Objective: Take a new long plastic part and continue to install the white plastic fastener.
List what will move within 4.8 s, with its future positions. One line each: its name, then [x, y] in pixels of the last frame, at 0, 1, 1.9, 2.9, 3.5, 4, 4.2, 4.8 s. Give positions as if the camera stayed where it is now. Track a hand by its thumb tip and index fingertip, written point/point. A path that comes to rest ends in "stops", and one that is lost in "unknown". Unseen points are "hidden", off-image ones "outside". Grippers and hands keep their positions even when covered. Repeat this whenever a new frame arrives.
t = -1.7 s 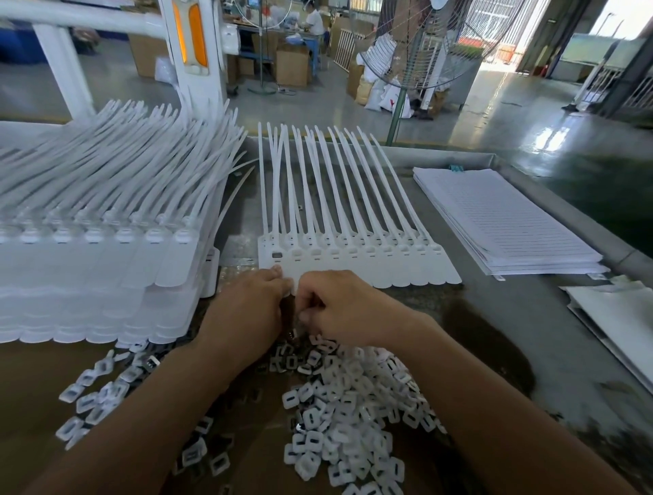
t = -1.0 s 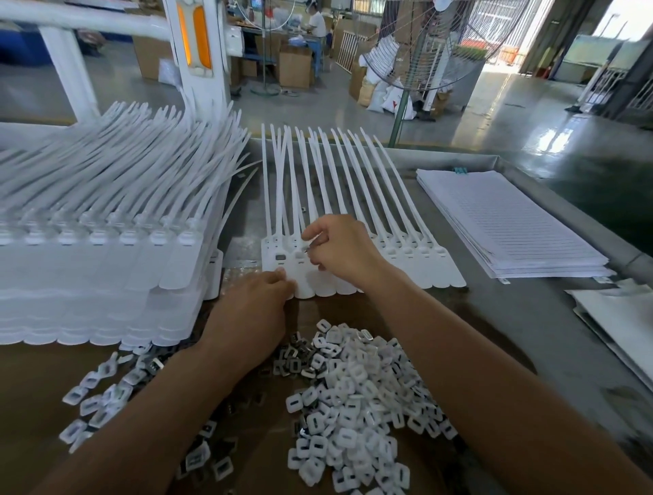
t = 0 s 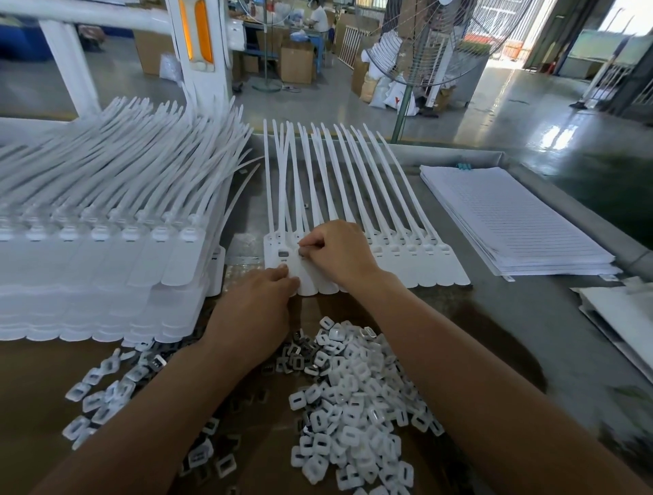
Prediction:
small metal clip: hidden hidden [304, 327] [324, 248] stops
left hand: [288, 287]/[303, 276] [292, 293]/[307, 280] [293, 299]/[307, 284] [281, 289]/[303, 274] [280, 291]/[300, 278] [282, 288]/[302, 270] [284, 288]/[304, 273] [289, 298]/[297, 285]
right hand: [302, 245]/[297, 243] [302, 298]/[295, 293] [302, 319]/[292, 317] [323, 247]/[317, 243] [330, 246]/[315, 244] [343, 251]/[315, 240] [339, 251]/[318, 243] [304, 332]/[293, 323]

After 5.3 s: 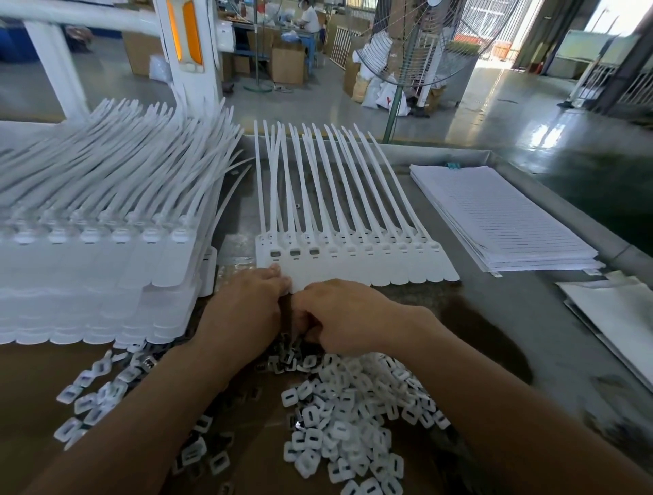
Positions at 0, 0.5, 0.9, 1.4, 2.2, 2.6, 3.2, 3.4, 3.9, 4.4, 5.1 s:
small metal clip: [297, 341] [313, 283] [335, 246] stops
small metal clip: hidden hidden hidden hidden hidden [293, 324] [315, 271] [338, 246] [351, 248] stops
left hand: [275, 289]/[294, 273] [271, 289]/[296, 268] [274, 285]/[291, 278] [273, 288]/[289, 281] [274, 287]/[295, 276] [280, 296]/[296, 289] [270, 290]/[295, 270] [269, 287]/[294, 267] [271, 285]/[295, 261] [267, 288]/[294, 266] [279, 295]/[298, 275]
right hand: [303, 329]/[296, 329] [313, 281]/[304, 283] [339, 238]/[329, 244] [336, 245]/[327, 252] [325, 251]/[321, 247] [296, 327]/[278, 319] [314, 271]/[307, 267] [338, 243]/[335, 243] [356, 242]/[346, 247] [355, 242]/[349, 232] [287, 319]/[277, 319]

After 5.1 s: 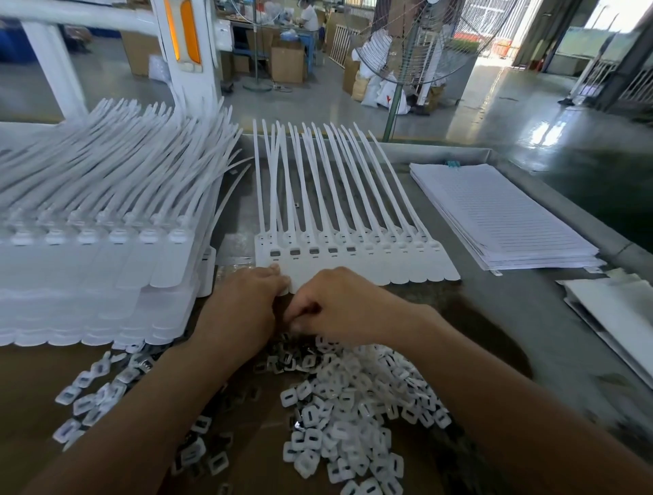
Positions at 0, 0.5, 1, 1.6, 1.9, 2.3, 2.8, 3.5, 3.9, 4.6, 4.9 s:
small metal clip: hidden [285, 325] [366, 241] [367, 247] stops
small metal clip: hidden hidden hidden hidden hidden hidden hidden [294, 341] [323, 292] [386, 246] [386, 247]
left hand: [279, 295]/[297, 275] [274, 296]/[291, 296] [265, 287]/[293, 266] [265, 286]/[291, 262] [264, 289]/[291, 265] [263, 288]/[291, 264] [272, 287]/[293, 264] [271, 297]/[287, 285] [271, 286]/[296, 263] [264, 287]/[290, 266] [264, 286]/[291, 267]
right hand: [286, 319]/[276, 320] [281, 320]/[281, 319] [361, 241]/[357, 236] [367, 242]/[363, 249] [364, 241]/[363, 239] [358, 232]/[358, 229] [294, 336]/[279, 332] [294, 335]/[284, 333] [317, 295]/[319, 296] [390, 239]/[382, 245] [390, 242]/[381, 247]

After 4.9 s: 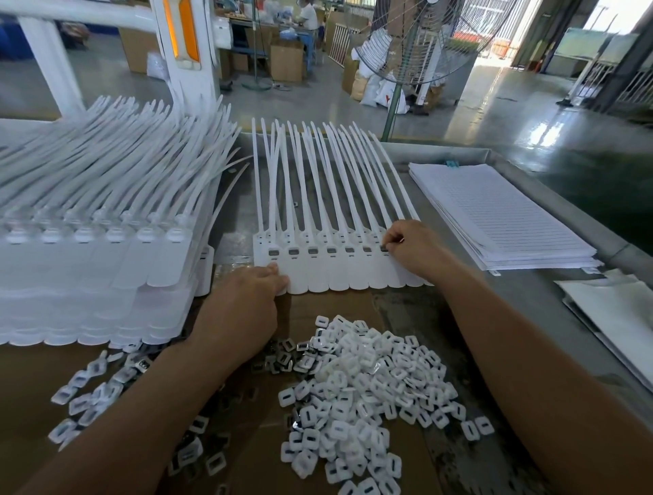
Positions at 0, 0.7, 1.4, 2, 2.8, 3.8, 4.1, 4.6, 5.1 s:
small metal clip: hidden hidden [289, 345] [343, 264] [400, 244] stops
left hand: [262, 286]/[289, 267] [263, 287]/[288, 269] [270, 293]/[287, 283] [266, 285]/[293, 261] [261, 286]/[288, 265] stops
right hand: [389, 243]/[379, 247] [372, 237]/[372, 243] [286, 337]/[272, 334] [337, 262]/[335, 264] [398, 241]/[392, 243] [416, 248]/[400, 242] [419, 239]/[404, 229] [309, 302]/[305, 304] [293, 332]/[285, 336]

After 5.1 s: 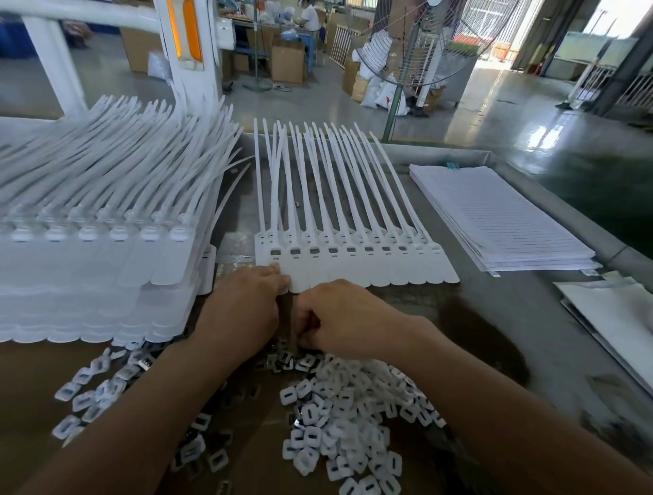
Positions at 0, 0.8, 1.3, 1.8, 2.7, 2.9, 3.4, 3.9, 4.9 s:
small metal clip: [298, 345] [382, 263] [436, 238] [420, 247] stops
small metal clip: hidden [299, 334] [299, 334] [299, 334] [299, 334] [299, 334] [299, 334] [299, 334] [319, 287]
right hand: [295, 331]/[286, 335] [377, 270]/[371, 259] [433, 237]/[433, 232] [422, 243]/[415, 247] [415, 248]/[417, 244] [416, 248]/[415, 244] [420, 243]/[412, 240] [329, 285]/[322, 285] [316, 288]/[308, 288]

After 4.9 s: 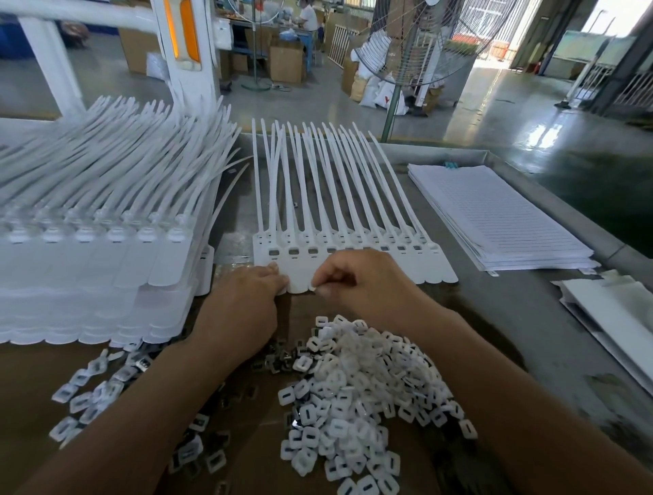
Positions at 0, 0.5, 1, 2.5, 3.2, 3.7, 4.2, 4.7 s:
small metal clip: [316, 288] [433, 235] [432, 246] hidden [432, 247] stops
white plastic fastener: hidden hidden hidden hidden [358, 324] [324, 260] [274, 246] [272, 247]
left hand: [267, 282]/[294, 261] [264, 284]/[291, 262] [262, 285]/[289, 262] [265, 284]/[290, 260] [265, 287]/[290, 259] [269, 286]/[292, 264] [270, 288]/[292, 275] [271, 290]/[290, 279]
right hand: [314, 288]/[306, 288] [432, 234]/[426, 231] [430, 243]/[425, 241] [418, 237]/[411, 234] [352, 325]/[356, 319] [318, 258]/[317, 261] [278, 240]/[279, 246] [275, 243]/[265, 241]

